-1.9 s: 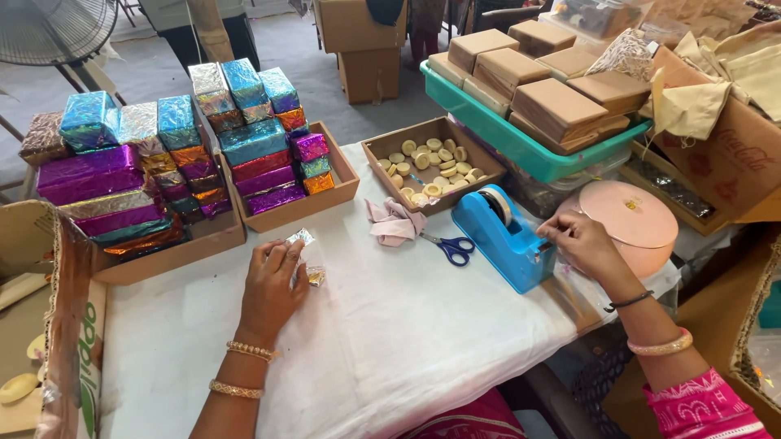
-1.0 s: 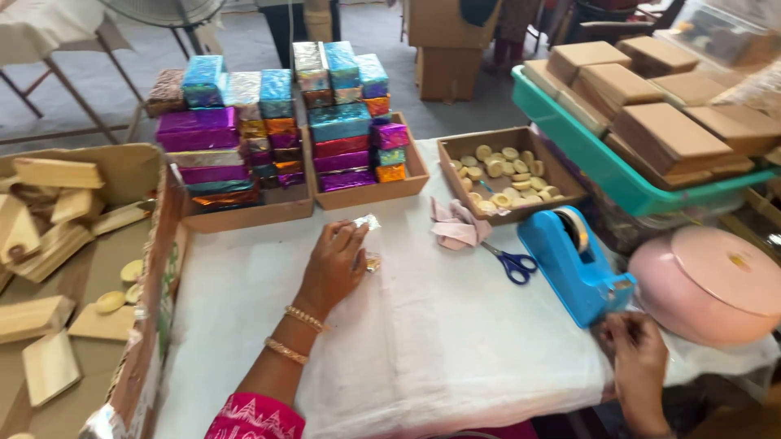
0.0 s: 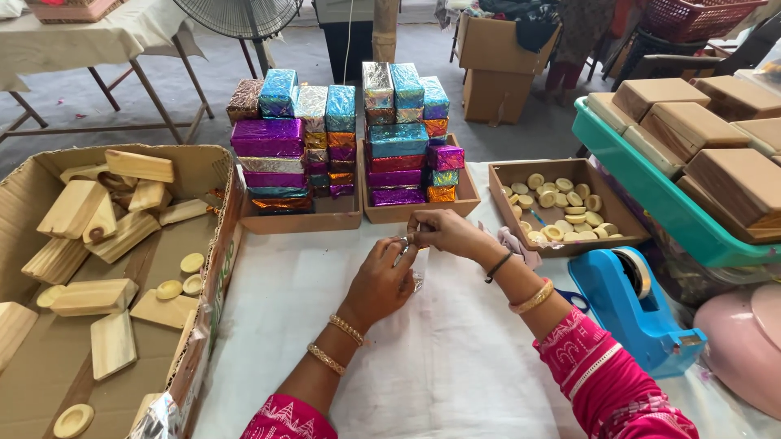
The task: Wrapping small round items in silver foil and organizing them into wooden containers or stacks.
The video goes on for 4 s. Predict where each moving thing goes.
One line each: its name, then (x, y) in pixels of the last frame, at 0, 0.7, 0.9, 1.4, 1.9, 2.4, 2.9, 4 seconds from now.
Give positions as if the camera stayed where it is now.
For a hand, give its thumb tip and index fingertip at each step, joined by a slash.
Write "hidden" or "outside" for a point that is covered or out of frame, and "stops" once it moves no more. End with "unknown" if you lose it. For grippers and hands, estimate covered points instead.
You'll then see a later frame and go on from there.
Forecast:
left hand: (408, 272)/(415, 244) (410, 270)/(412, 245) (411, 270)/(409, 240) (403, 264)/(400, 238) (408, 257)/(410, 234) (408, 266)/(412, 234) (404, 276)/(409, 238) (404, 274)/(401, 244)
right hand: (411, 238)/(416, 238) (413, 241)/(420, 231) (424, 239)/(420, 228) (422, 237)/(422, 228) (423, 249)/(416, 234) (426, 245)/(420, 232) (567, 266)/(566, 254) (674, 315)/(672, 310)

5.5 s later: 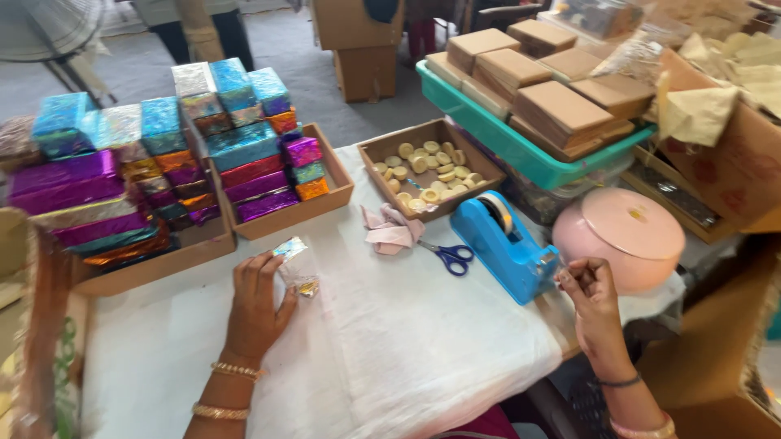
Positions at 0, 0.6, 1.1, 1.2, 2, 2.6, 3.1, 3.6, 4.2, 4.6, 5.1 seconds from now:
small piece of clear tape: (560, 276) (316, 246) (291, 252) (291, 251) hidden hidden hidden hidden hidden hidden hidden
left hand: (292, 289)/(280, 258) (298, 292)/(283, 261) (284, 278)/(277, 257) (281, 277)/(274, 254) (279, 258)/(279, 251) (280, 260)/(278, 258) (281, 261)/(277, 257) (286, 268)/(275, 246) (288, 269)/(278, 250) (282, 267)/(272, 254) (292, 272)/(281, 256)
right hand: (563, 276)/(575, 267) (326, 252)/(325, 241) (296, 247)/(289, 231) (296, 248)/(289, 233) (289, 256)/(283, 243) (295, 248)/(286, 237) (289, 255)/(294, 249) (292, 250)/(300, 248) (293, 259)/(297, 247) (292, 258)/(290, 237) (303, 247)/(297, 232)

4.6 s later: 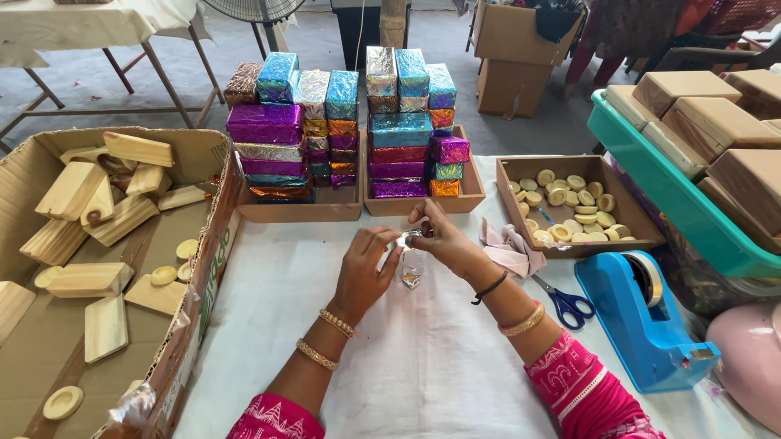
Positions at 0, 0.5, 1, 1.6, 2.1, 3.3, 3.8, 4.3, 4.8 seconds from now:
silver foil-wrapped block: (411, 261) (411, 259) (396, 248) (396, 226) (407, 232) (404, 236) stops
left hand: (401, 248)/(397, 233) (407, 255)/(403, 238) (393, 240)/(383, 220) (380, 245)/(369, 223) (399, 229)/(395, 209) (404, 228)/(402, 210) (407, 228)/(408, 215) (406, 221)/(406, 213) (404, 219)/(406, 211)
right hand: (407, 242)/(412, 222) (419, 236)/(418, 219) (428, 220)/(425, 217) (405, 234)/(403, 216) (409, 240)/(414, 214) (409, 242)/(411, 210) (422, 207)/(431, 194) (413, 225)/(421, 200) (424, 207)/(437, 195)

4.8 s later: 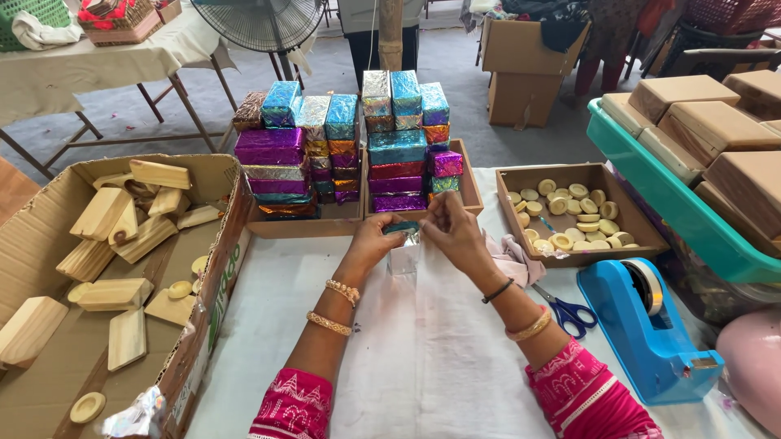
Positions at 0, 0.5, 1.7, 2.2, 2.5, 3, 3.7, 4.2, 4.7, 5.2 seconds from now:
left hand: (406, 233)/(408, 225) (405, 231)/(406, 229) (378, 236)/(370, 235) (391, 244)/(389, 239) (394, 252)/(394, 241) (404, 267)/(404, 243) (396, 246)/(382, 235) (396, 249)/(388, 241) (396, 252)/(394, 241) (395, 259)/(395, 235)
right hand: (422, 221)/(434, 209) (411, 242)/(415, 227) (414, 247)/(391, 237) (417, 249)/(398, 239) (417, 243)/(408, 233) (416, 242)/(408, 226) (417, 247)/(399, 238) (415, 249)/(394, 236) (416, 245)/(396, 234) (417, 239)/(400, 223)

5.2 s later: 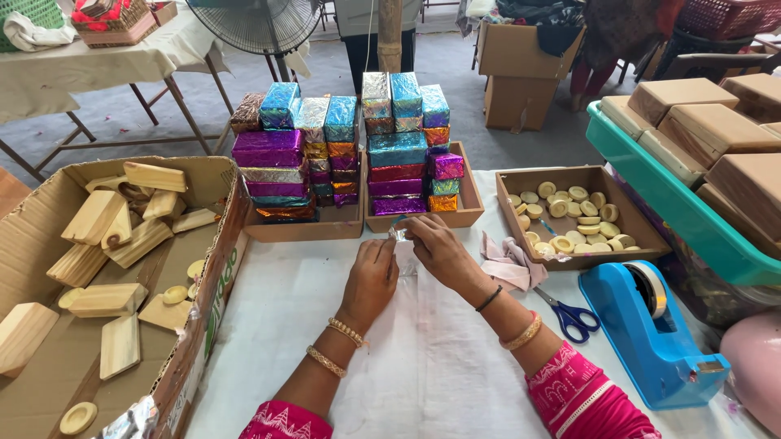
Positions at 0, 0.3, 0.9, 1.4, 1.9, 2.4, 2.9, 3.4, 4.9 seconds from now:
left hand: (393, 260)/(394, 237) (392, 261)/(395, 238) (394, 252)/(398, 239) (398, 234)/(386, 211) (404, 233)/(399, 221) (404, 234)/(390, 215) (403, 235)/(393, 215) (403, 235)/(393, 214) (399, 238)/(399, 234)
right hand: (416, 241)/(399, 225) (410, 237)/(403, 226) (410, 235)/(413, 215) (413, 234)/(413, 209) (414, 229)/(411, 217) (418, 218)/(409, 216) (414, 226)/(411, 220) (411, 222)/(412, 221) (425, 237)/(415, 237)

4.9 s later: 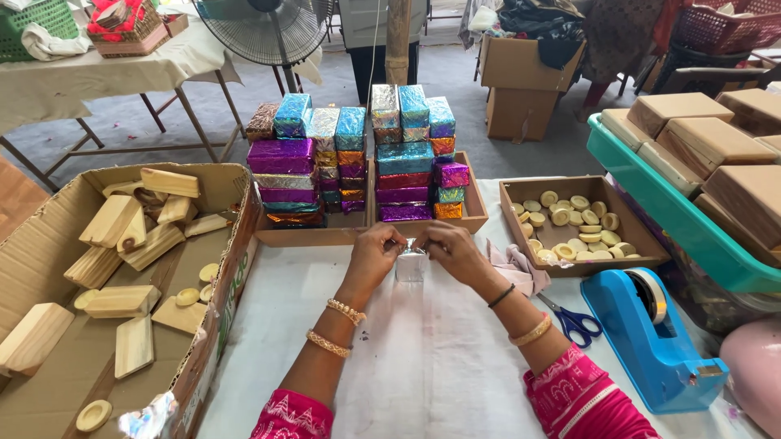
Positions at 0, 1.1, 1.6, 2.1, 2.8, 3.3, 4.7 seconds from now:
left hand: (403, 246)/(402, 242) (393, 245)/(394, 230) (402, 252)/(392, 239) (396, 249)/(392, 249) (401, 248)/(396, 248) (403, 251)/(400, 245) (404, 241)/(400, 222)
right hand: (429, 244)/(418, 244) (417, 246)/(418, 238) (420, 252)/(404, 244) (421, 252)/(402, 245) (422, 251)/(403, 241) (422, 246)/(407, 233) (422, 238)/(415, 214)

